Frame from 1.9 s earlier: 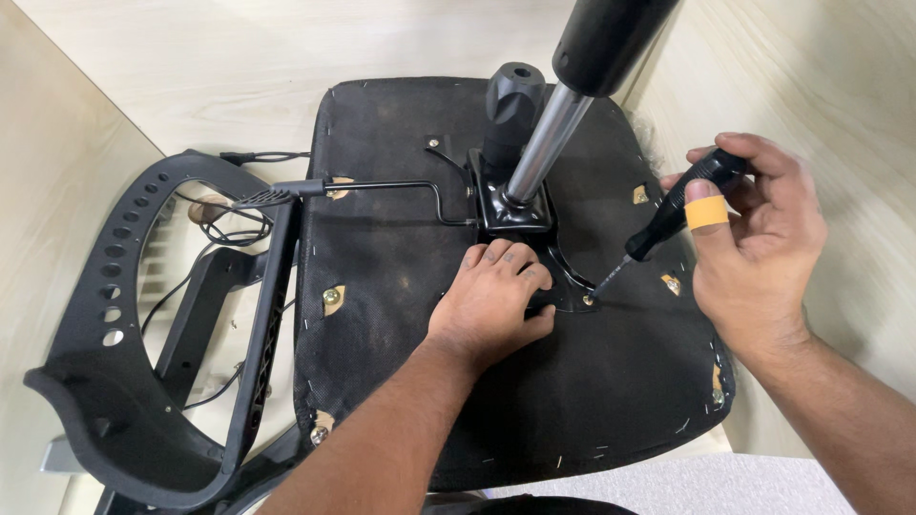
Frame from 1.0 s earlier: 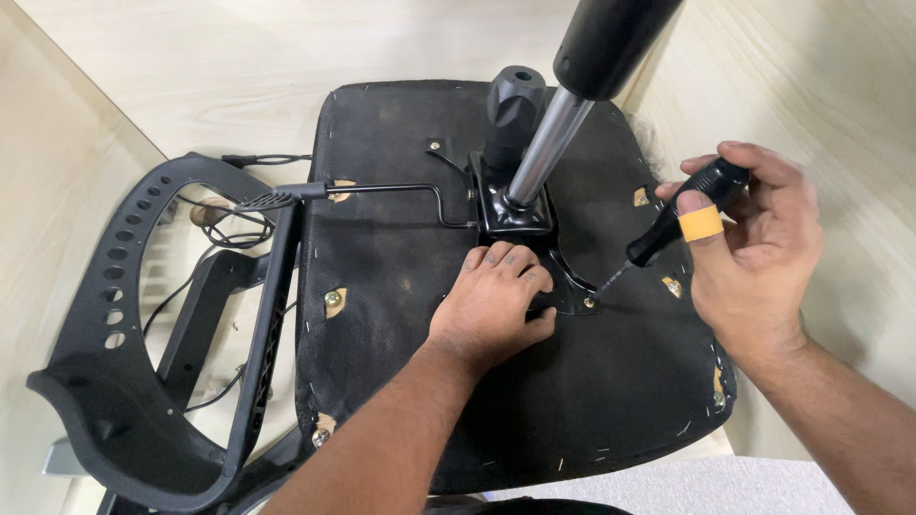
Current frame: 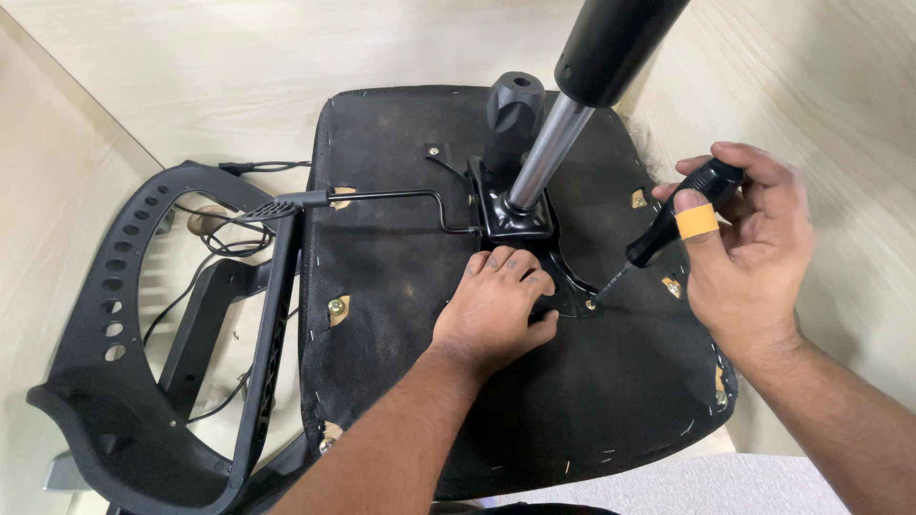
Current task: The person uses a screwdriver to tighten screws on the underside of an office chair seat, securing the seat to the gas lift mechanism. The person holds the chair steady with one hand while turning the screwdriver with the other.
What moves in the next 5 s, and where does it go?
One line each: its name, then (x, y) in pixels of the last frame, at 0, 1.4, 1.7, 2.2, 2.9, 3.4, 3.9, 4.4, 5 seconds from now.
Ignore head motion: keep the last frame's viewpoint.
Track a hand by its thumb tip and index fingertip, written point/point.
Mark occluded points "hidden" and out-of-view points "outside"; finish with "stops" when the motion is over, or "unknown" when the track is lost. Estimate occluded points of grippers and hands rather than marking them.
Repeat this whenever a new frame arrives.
black-handled screwdriver: (668, 223) (655, 231) (657, 228) (669, 223) (669, 222) (670, 222) (675, 220) (676, 213) (687, 214)
right hand: (685, 197)/(719, 162) (669, 204)/(700, 170) (671, 203)/(701, 167) (684, 199)/(715, 163) (671, 198)/(719, 152) (674, 199)/(728, 145) (682, 193)/(738, 151) (689, 190)/(738, 149) (720, 194)/(762, 158)

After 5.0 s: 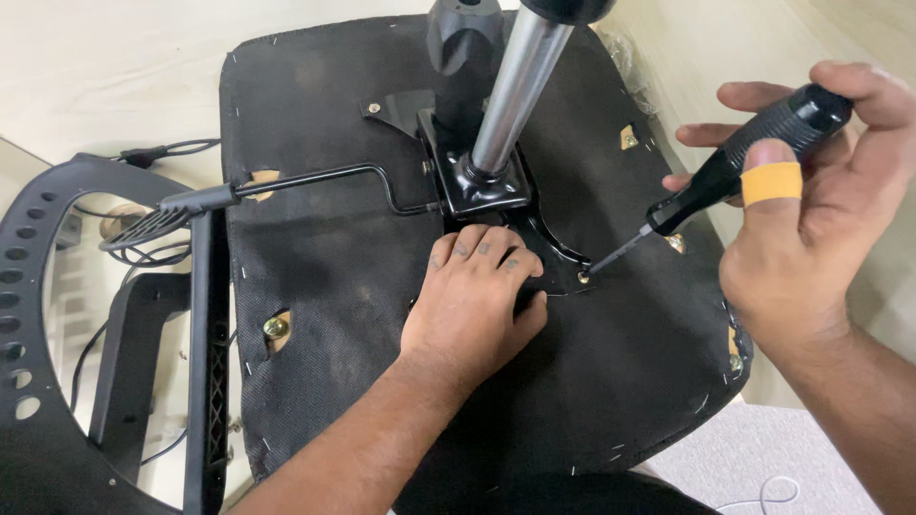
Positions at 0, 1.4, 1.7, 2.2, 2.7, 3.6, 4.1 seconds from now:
black-handled screwdriver: (711, 180) (702, 266) (717, 268) (734, 269) (723, 263) (723, 253) (711, 246)
right hand: (759, 151)/(821, 96) (747, 286)/(793, 234) (803, 277)/(802, 230) (864, 275)/(816, 228) (779, 276)/(810, 231) (792, 254)/(824, 210) (764, 241)/(788, 192)

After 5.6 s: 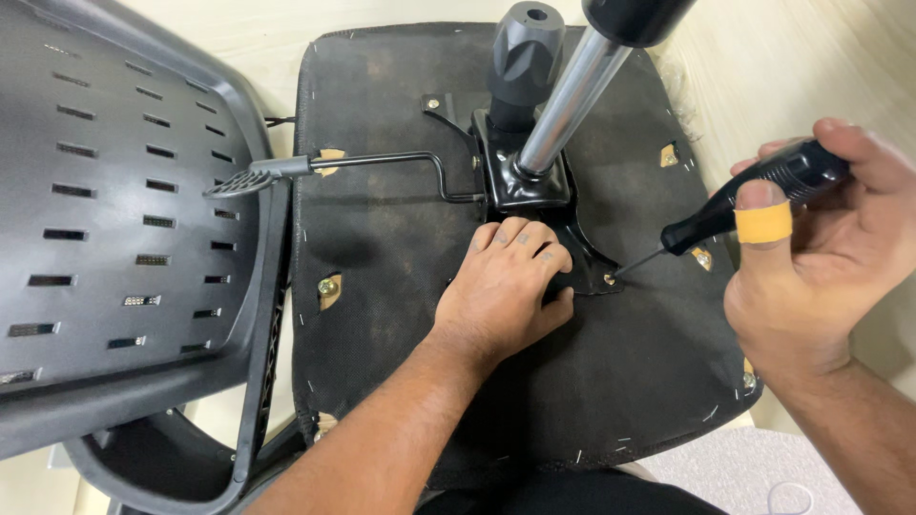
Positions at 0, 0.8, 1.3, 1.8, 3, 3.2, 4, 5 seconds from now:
black-handled screwdriver: (726, 209) (739, 213) (750, 227) (748, 215) (762, 220) (749, 225) (738, 234) (739, 229)
right hand: (750, 205)/(811, 164) (761, 194)/(834, 149) (775, 211)/(848, 163) (789, 196)/(844, 133) (811, 205)/(873, 149) (773, 206)/(862, 157) (750, 221)/(845, 175) (757, 213)/(822, 175)

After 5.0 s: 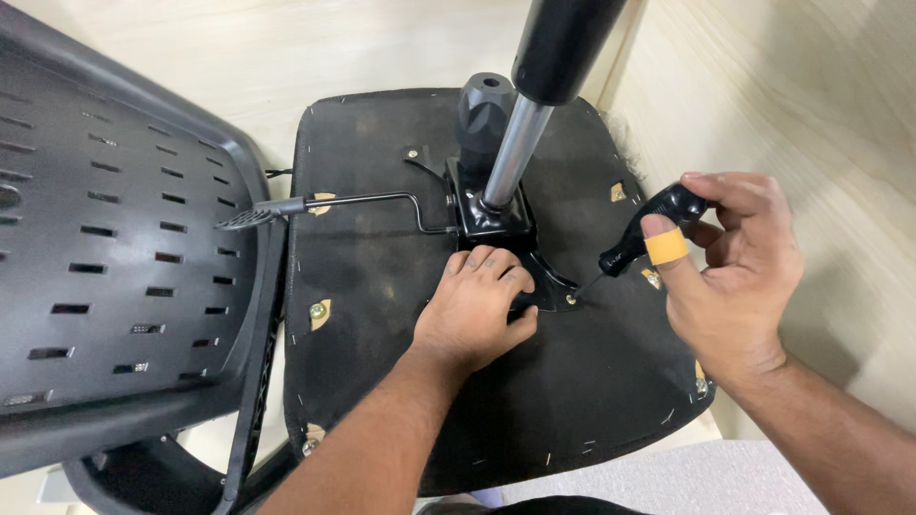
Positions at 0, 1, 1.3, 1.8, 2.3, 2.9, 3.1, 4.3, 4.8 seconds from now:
right hand: (652, 221)/(691, 190) (657, 221)/(677, 183) (675, 222)/(679, 180) (652, 215)/(666, 164) (645, 212)/(667, 177) (657, 214)/(689, 178) (649, 223)/(685, 181) (646, 222)/(679, 181) (638, 231)/(684, 190)

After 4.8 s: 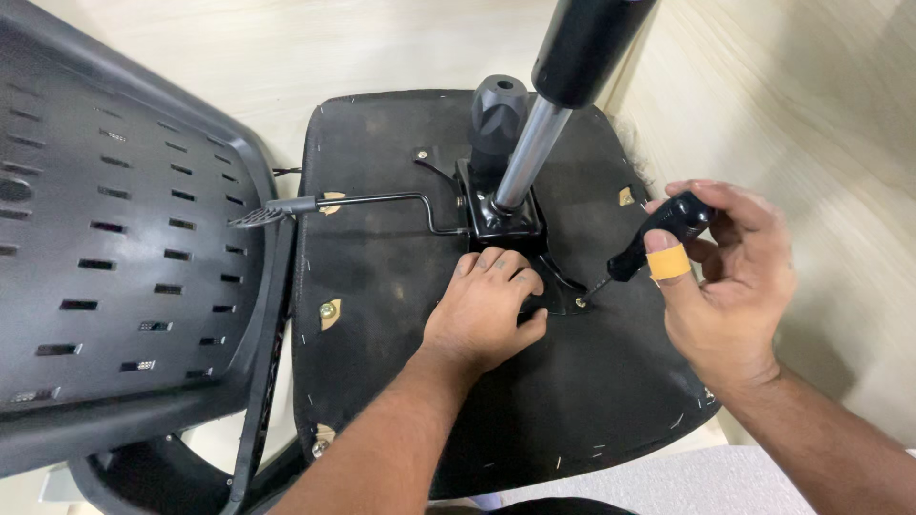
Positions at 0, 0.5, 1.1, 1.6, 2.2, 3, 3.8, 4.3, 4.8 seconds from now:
right hand: (654, 235)/(703, 196) (657, 224)/(690, 186) (656, 239)/(704, 193) (673, 235)/(707, 185) (685, 231)/(703, 185) (690, 211)/(711, 178) (683, 213)/(703, 180) stops

